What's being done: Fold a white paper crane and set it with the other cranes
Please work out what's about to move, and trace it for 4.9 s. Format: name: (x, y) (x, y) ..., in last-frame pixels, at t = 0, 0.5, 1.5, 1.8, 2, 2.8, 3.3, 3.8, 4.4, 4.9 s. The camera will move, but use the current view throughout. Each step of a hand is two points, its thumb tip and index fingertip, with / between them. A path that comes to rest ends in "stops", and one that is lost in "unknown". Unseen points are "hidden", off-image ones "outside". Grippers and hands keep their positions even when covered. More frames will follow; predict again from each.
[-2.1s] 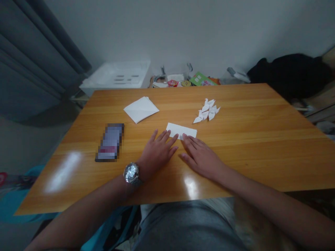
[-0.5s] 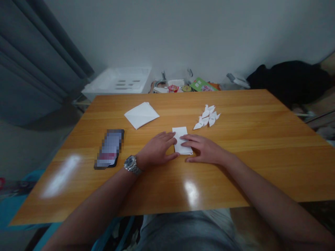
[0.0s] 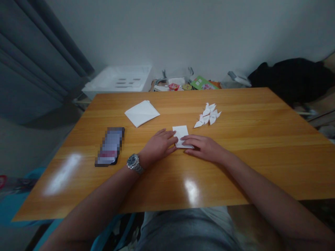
folded white paper sheet: (183, 137) (183, 140) (184, 144) (185, 143) (185, 143) (187, 143) (187, 143) (187, 143) (186, 149) (186, 149)
left hand: (177, 148)/(177, 144) (179, 145)/(176, 147) (180, 143)/(180, 138) (179, 139)/(179, 136) (181, 138)/(179, 135) (180, 138)/(179, 135) (180, 138)/(178, 136) (181, 138)/(178, 137) (183, 142)/(181, 139) (182, 141)/(180, 142)
right hand: (187, 151)/(183, 148) (187, 140)/(186, 141) (186, 141)/(186, 138) (187, 140)/(187, 137) (187, 139)/(187, 139) (189, 138)/(186, 137) (188, 138)/(186, 137) (188, 138)/(187, 138) (186, 142)/(185, 144) (186, 142)/(185, 146)

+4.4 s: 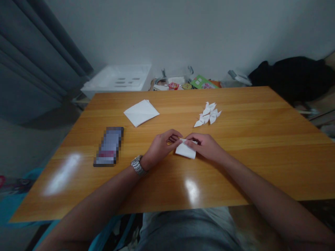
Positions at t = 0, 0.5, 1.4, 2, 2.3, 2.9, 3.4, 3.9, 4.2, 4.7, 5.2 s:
folded white paper sheet: (186, 149) (186, 148) (186, 142) (188, 140) (188, 139) stops
left hand: (182, 141)/(181, 139) (182, 141)/(180, 141) (183, 141)/(182, 137) (182, 140)/(179, 139) (181, 137)/(175, 135) (180, 136)/(177, 136) (179, 135)/(176, 136) (179, 133)/(176, 136) stops
right hand: (186, 142)/(185, 144) (186, 142)/(185, 146) (189, 137)/(189, 141) (192, 135)/(191, 138) stops

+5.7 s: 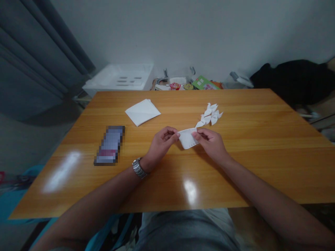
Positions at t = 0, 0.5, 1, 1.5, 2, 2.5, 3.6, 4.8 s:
folded white paper sheet: (188, 138) (185, 142) (181, 147) (181, 144) (181, 154) (183, 153) (186, 149) (191, 140)
left hand: (180, 134)/(178, 135) (181, 136)/(180, 138) (181, 139)/(180, 140) (179, 133)/(177, 137) (183, 142)/(181, 145) (184, 142)/(183, 143) (183, 142)/(182, 144) (177, 136)/(177, 140)
right hand: (193, 134)/(192, 137) (188, 138)/(187, 140) (188, 140)/(186, 142) (188, 137)/(187, 140) (185, 146)/(184, 149) (186, 144)/(186, 150) (189, 141)/(188, 146) (195, 134)/(193, 136)

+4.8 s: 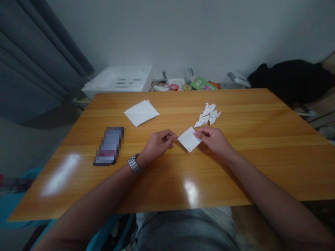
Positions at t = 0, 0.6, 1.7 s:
folded white paper sheet: (190, 139) (183, 153) (184, 143)
left hand: (176, 136)/(176, 140) (181, 142)/(180, 144) (180, 148)/(182, 138)
right hand: (194, 133)/(192, 136) (186, 146)/(184, 149) (188, 139)/(184, 136)

